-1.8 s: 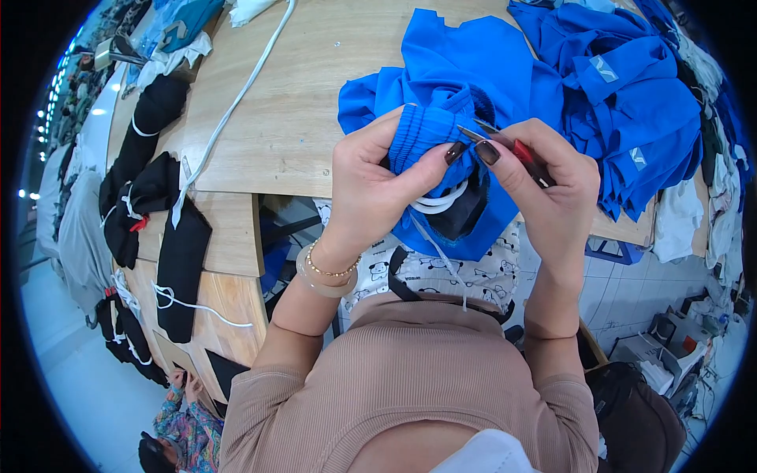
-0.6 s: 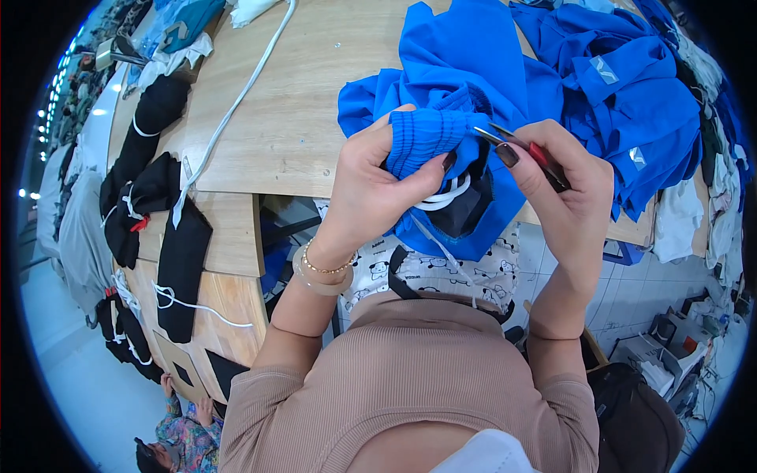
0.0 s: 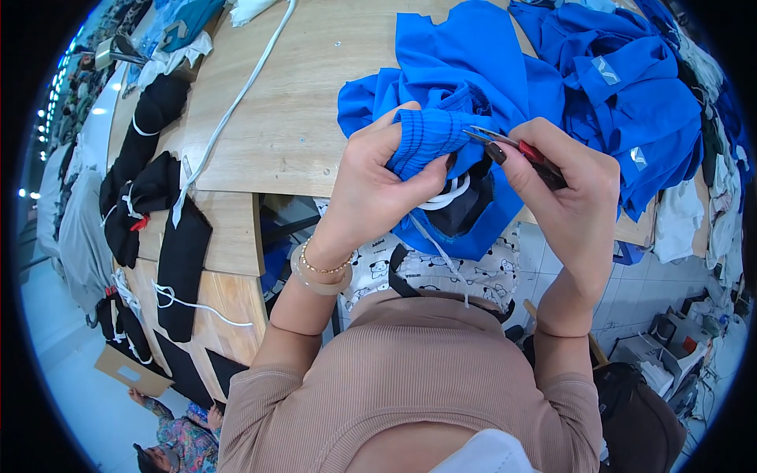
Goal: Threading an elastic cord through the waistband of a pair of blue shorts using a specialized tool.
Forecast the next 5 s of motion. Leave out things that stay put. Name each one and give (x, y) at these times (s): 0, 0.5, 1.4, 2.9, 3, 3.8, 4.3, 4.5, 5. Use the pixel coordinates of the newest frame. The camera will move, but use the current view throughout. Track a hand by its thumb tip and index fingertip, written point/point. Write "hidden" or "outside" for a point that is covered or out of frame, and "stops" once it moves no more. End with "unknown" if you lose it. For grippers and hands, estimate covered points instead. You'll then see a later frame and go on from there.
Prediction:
red-handled thread snips: (525, 151) (522, 148) (510, 141) (519, 162) (519, 162) (520, 160) (522, 136) (595, 135) (516, 158)
left hand: (441, 164)/(445, 139) (448, 174)/(452, 148) (452, 169)/(452, 154) (443, 163)/(452, 148) (444, 163)/(451, 149) (445, 167)/(449, 156) (453, 167)/(456, 156) (448, 169)/(452, 155) (447, 164)/(447, 152)
right hand: (501, 153)/(517, 149) (500, 150)/(506, 147) (484, 146)/(485, 151) (500, 166)/(515, 169) (499, 164)/(515, 169) (496, 167)/(516, 171) (508, 145)/(504, 146) (596, 122)/(570, 114) (493, 165)/(519, 171)

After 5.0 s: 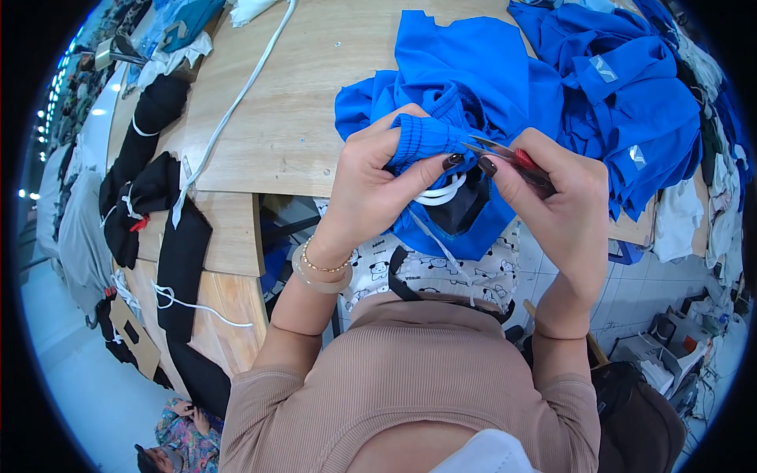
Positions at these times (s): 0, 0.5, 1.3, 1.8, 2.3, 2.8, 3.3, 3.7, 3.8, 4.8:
right hand: (494, 165)/(521, 171) (488, 164)/(513, 168) (516, 139)/(505, 154) (493, 163)/(523, 172) (488, 157)/(516, 161) (492, 159)/(522, 167) (490, 156)/(520, 164) (486, 155)/(515, 160) (481, 155)/(512, 161) (488, 158)/(515, 160)

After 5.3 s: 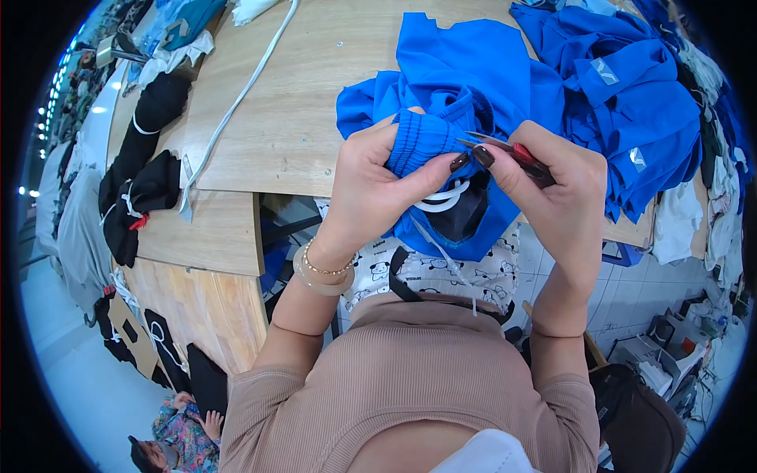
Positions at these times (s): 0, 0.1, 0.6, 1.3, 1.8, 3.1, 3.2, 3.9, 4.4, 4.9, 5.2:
red-handled thread snips: (516, 151) (516, 152) (516, 150) (518, 153) (514, 150) (511, 153) (511, 152) (557, 118) (521, 122) (526, 127) (528, 162)
left hand: (452, 164)/(451, 145) (451, 165)/(451, 148) (451, 164)/(450, 148) (454, 165)/(454, 149) (456, 164)/(455, 146) (451, 162)/(454, 146) (451, 161)/(453, 146) (455, 165)/(455, 150) (455, 184)/(458, 157) (448, 176)/(444, 151) (432, 164)/(439, 149)
right hand: (488, 158)/(517, 163) (487, 157)/(515, 162) (484, 153)/(511, 151) (491, 158)/(515, 157) (479, 153)/(501, 161) (490, 158)/(512, 161) (489, 158)/(511, 160) (507, 127)/(511, 108) (486, 125)/(485, 137) (496, 131)/(495, 135) (508, 164)/(516, 164)

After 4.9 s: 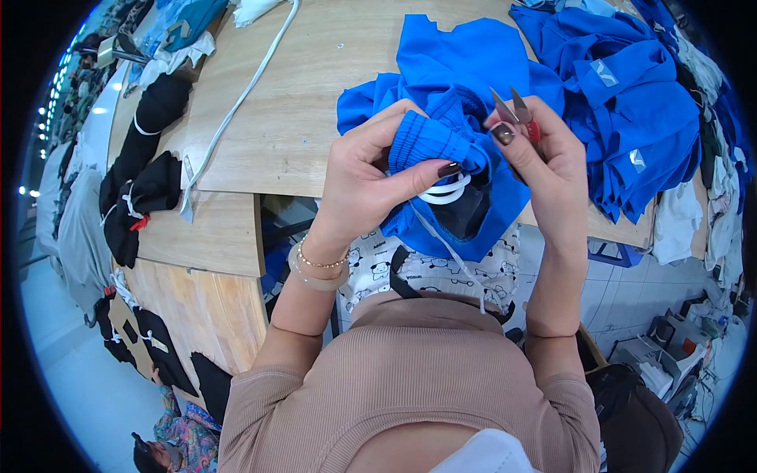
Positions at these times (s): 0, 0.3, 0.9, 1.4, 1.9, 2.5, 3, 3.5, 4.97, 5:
red-handled thread snips: (525, 127) (527, 162) (519, 169) (517, 168) (514, 166) (517, 171) (517, 168) (532, 152) (505, 154) (504, 152)
left hand: (448, 176)/(444, 150) (432, 164)/(439, 149) (431, 165)/(441, 152) (432, 163)/(444, 149) (431, 165)/(440, 151) (434, 165)/(440, 153) (436, 166)/(443, 150) (445, 168)/(449, 152) (444, 161)/(448, 143) (443, 160)/(448, 141)
right hand: (496, 131)/(495, 135) (507, 163)/(516, 164) (498, 170)/(512, 173) (499, 171)/(511, 170) (495, 169)/(503, 170) (500, 170)/(512, 172) (497, 168)/(513, 175) (508, 152)/(510, 153) (485, 159)/(491, 159) (482, 158)/(488, 158)

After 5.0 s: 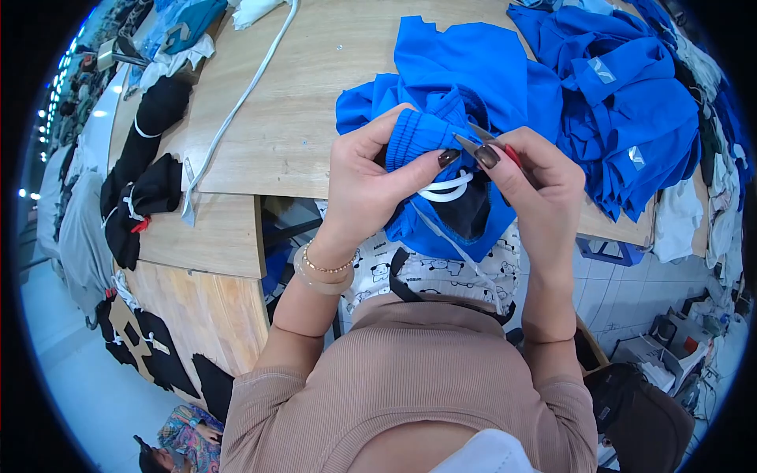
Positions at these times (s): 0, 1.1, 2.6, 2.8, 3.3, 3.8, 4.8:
blue shorts with white drawstring: (454, 117) (451, 118) (451, 120) (451, 119) (454, 121) (459, 120) (472, 146)
red-handled thread snips: (502, 151) (512, 149) (524, 129) (523, 122) (616, 104) (587, 120) (453, 80)
left hand: (441, 160)/(445, 141) (436, 143)/(437, 133) (437, 145)/(439, 132) (439, 147)/(439, 129) (436, 149)/(438, 139) (436, 156)/(449, 139) (408, 174)/(404, 155)
right hand: (479, 157)/(486, 157) (496, 147)/(510, 156) (501, 130)/(506, 129) (481, 127)/(486, 110) (599, 86)/(583, 78) (552, 102)/(539, 101) (436, 94)/(407, 81)

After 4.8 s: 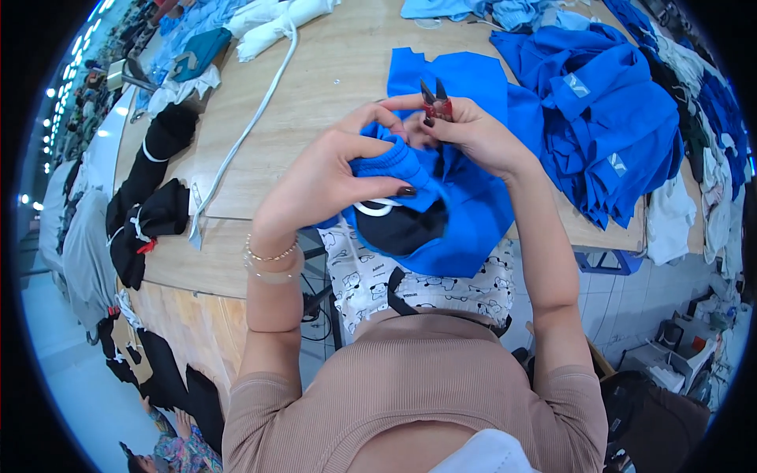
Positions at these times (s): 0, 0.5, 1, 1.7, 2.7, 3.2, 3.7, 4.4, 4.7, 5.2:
blue shorts with white drawstring: (455, 168) (424, 147) (423, 151) (421, 154) (421, 155) (422, 153) (424, 155) (422, 141) (424, 156) (424, 156)
red-handled thread snips: (438, 110) (486, 218) (483, 237) (466, 152) (473, 155) (478, 154) (474, 162) (462, 164) (497, 123) (477, 168)
left hand: (399, 195)/(396, 178) (341, 148)/(346, 123) (370, 161)/(358, 153) (401, 173)/(383, 171) (408, 175)/(391, 175) (406, 177)/(388, 181) (407, 178)/(386, 184) (402, 178)/(395, 172) (399, 172)/(391, 173) (400, 171)/(395, 174)
right hand: (422, 123)/(398, 113) (473, 207)/(474, 181) (467, 230)/(469, 213) (461, 170)/(480, 146) (469, 175)/(488, 151) (472, 176)/(493, 152) (467, 183)/(488, 159) (435, 201)/(416, 173) (468, 131)/(459, 126) (468, 184)/(473, 155)

